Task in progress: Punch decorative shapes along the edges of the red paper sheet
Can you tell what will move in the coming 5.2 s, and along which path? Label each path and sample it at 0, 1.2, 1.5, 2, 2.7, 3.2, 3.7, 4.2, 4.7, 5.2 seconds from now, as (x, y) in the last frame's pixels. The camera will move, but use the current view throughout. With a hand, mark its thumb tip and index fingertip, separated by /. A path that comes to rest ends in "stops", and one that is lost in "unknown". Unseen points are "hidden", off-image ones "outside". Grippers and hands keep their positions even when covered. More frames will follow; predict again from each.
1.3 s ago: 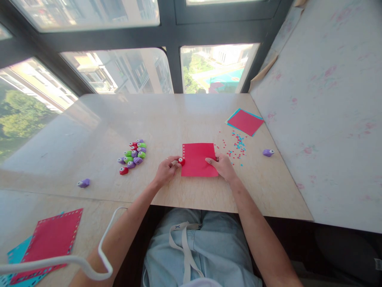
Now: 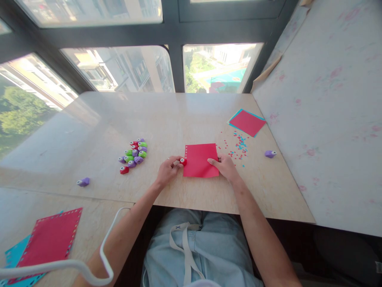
red paper sheet: (201, 160) (201, 158) (201, 158) (203, 161) (202, 166) (201, 163) (200, 169) (195, 162) (196, 161) (195, 156)
right hand: (207, 159)/(208, 160) (206, 156)/(206, 156) (207, 155)/(207, 155) (213, 151)/(214, 145) (188, 152)/(186, 151) (188, 152)/(185, 152) (188, 151)/(186, 148) (217, 154)/(218, 151) (210, 170)/(213, 159) (209, 165)/(206, 162)

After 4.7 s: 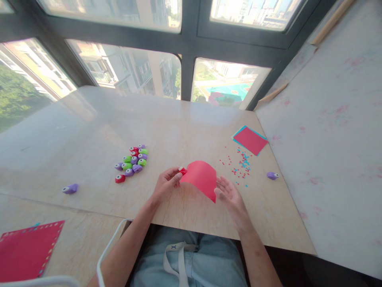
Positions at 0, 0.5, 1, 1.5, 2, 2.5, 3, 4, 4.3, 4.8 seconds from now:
red paper sheet: (201, 177) (201, 172) (203, 170) (204, 171) (205, 170) (204, 172) (203, 166) (204, 168) (205, 169) (206, 174)
left hand: (182, 173)/(184, 171) (185, 172)/(187, 175) (184, 171)/(187, 172) (185, 169)/(186, 175) (186, 168)/(186, 175) (185, 168)/(186, 175) (185, 169)/(185, 176) (188, 168)/(186, 175) stops
right hand: (216, 189)/(218, 175) (216, 184)/(212, 180) (218, 172)/(216, 170) (219, 171)/(219, 171) (217, 172)/(224, 161) (214, 173)/(215, 170) (214, 178)/(219, 167) (190, 176)/(187, 176) (191, 176)/(188, 176) (191, 176)/(189, 179)

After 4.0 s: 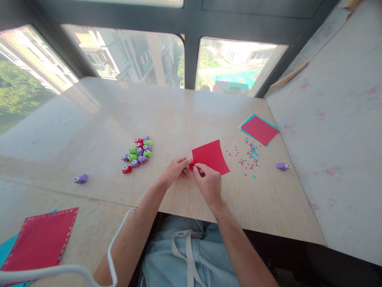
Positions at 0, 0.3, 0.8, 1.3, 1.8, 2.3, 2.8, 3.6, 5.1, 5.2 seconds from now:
red paper sheet: (210, 159) (211, 160) (212, 165) (212, 166) (213, 166) (213, 163) (213, 164) (212, 169) (227, 171) (227, 171)
red craft punch: (192, 165) (192, 166) (193, 167) (194, 167) (194, 167) (194, 167) (194, 167) (194, 167) (196, 173) (194, 170)
left hand: (193, 159)/(192, 166) (194, 160)/(193, 165) (195, 160)/(194, 166) (195, 160)/(194, 166) (196, 161)/(194, 165) (196, 161)/(194, 165) (196, 161)/(194, 165) (195, 160)/(194, 165) (195, 175)/(198, 171) (193, 174)/(196, 168)
right hand: (196, 167)/(193, 167) (197, 167)/(194, 167) (197, 167)/(194, 170) (197, 167)/(195, 169) (198, 167)/(195, 170) (197, 168)/(196, 171) (198, 168)/(198, 171) (201, 166)/(201, 162) (222, 172)/(222, 176) (226, 172)/(223, 173)

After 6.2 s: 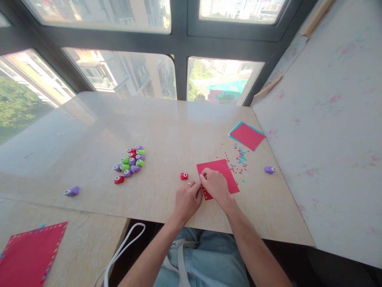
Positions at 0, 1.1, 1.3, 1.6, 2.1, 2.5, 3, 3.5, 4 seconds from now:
red paper sheet: (217, 178) (213, 184) (214, 184) (214, 184) (214, 184) (214, 184) (211, 185) (214, 185) (212, 180)
right hand: (202, 175)/(202, 177) (200, 182)/(202, 187) (201, 183)/(202, 187) (201, 183)/(202, 187) (201, 184)/(202, 188) (201, 184)/(203, 189) (218, 176)/(218, 177) (243, 173)/(239, 176) (250, 186)/(250, 191)

